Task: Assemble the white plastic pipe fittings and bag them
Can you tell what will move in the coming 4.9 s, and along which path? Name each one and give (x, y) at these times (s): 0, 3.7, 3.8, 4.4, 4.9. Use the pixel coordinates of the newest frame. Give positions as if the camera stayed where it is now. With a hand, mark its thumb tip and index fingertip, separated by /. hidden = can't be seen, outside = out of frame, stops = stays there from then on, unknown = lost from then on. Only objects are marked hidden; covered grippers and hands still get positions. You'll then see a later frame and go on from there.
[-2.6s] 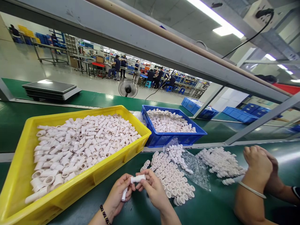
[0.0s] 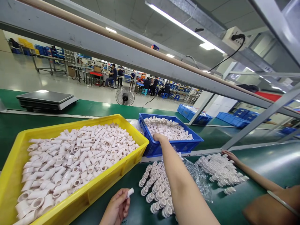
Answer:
white plastic pipe fitting: (130, 192) (131, 213) (131, 213) (164, 219) hidden
right hand: (151, 134)/(152, 133) (130, 217)/(130, 208) (133, 218)/(133, 208) (166, 219)/(164, 213) (157, 204)/(156, 203)

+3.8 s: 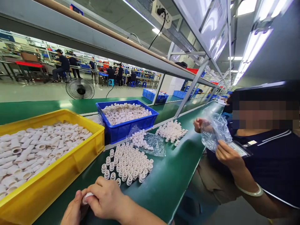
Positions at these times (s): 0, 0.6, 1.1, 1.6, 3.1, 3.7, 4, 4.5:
white plastic pipe fitting: (87, 198) (123, 184) hidden hidden hidden hidden hidden hidden
left hand: (83, 189)/(93, 193) (86, 185)/(92, 188) (82, 186)/(89, 188) (68, 186)/(77, 187) (77, 185)/(83, 188) stops
right hand: (87, 201)/(87, 193) (126, 183)/(124, 180) (110, 177)/(110, 176) (82, 191)/(84, 171) (96, 171)/(105, 153) (97, 172)/(103, 155) (96, 173)/(101, 155) (95, 176)/(99, 157)

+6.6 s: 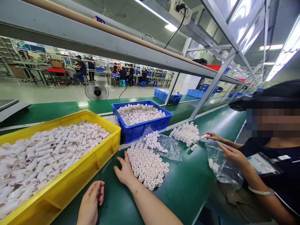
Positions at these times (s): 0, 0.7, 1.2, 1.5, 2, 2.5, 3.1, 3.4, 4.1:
left hand: (102, 181)/(104, 184) (101, 181)/(104, 184) (102, 182)/(104, 184) (101, 181)/(104, 183) (103, 180)/(106, 182) (106, 178)/(109, 183) (107, 180)/(110, 185) (107, 179)/(110, 185) (84, 145)/(87, 136)
right hand: (116, 168)/(117, 157) (115, 169)/(115, 160) (112, 174)/(112, 164) (111, 171)/(109, 167) (110, 172)/(107, 170) (109, 169)/(106, 170) (110, 172)/(107, 171) stops

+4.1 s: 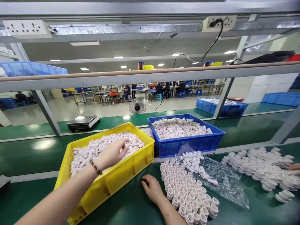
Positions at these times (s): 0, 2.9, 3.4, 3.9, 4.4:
right hand: (144, 181)/(141, 181) (140, 189)/(140, 184) (143, 184)/(141, 180) (141, 186)/(138, 183) (137, 188)/(136, 178)

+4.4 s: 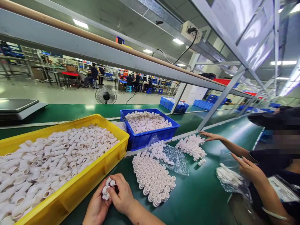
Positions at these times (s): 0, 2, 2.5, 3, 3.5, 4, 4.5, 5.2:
handful of small white connectors: hidden hidden hidden (123, 157) (124, 180) (126, 181) (126, 182) (131, 179)
white plastic pipe fitting: hidden hidden hidden hidden (116, 179) (113, 179) (115, 182) (125, 173)
left hand: (109, 182)/(110, 179) (112, 176)/(114, 176) (110, 175)/(113, 175) (105, 177)/(108, 178) (110, 180)/(112, 180) (109, 178)/(110, 177) (111, 181)/(112, 185) (109, 181)/(112, 178)
right hand: (110, 190)/(109, 179) (133, 128)/(135, 126) (133, 123)/(134, 122) (119, 157)/(121, 151) (118, 178)/(120, 170) (119, 182)/(119, 174) (119, 182)/(119, 179) (129, 175)/(127, 171)

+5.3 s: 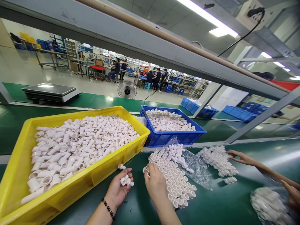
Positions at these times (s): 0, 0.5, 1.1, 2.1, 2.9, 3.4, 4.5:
handful of white pipe fittings: (127, 181) (126, 183) (127, 185) (128, 187) (133, 201) (133, 199) (129, 180)
handful of small white connectors: (149, 174) (155, 178) (137, 185) (145, 176) (156, 178) (155, 181) (157, 185)
white plastic pipe fitting: (122, 167) (134, 172) (135, 171) (131, 169) (143, 180) (142, 180) (152, 170)
left hand: (128, 171)/(130, 169) (131, 172)/(129, 168) (131, 171)/(132, 170) (132, 171)/(136, 172) (141, 185)/(144, 193) (140, 181)/(142, 188) (132, 174)/(132, 168)
right hand: (149, 170)/(146, 167) (152, 174)/(149, 168) (136, 182)/(133, 173) (142, 175)/(140, 166) (149, 174)/(148, 169) (148, 177)/(145, 173) (153, 170)/(150, 167)

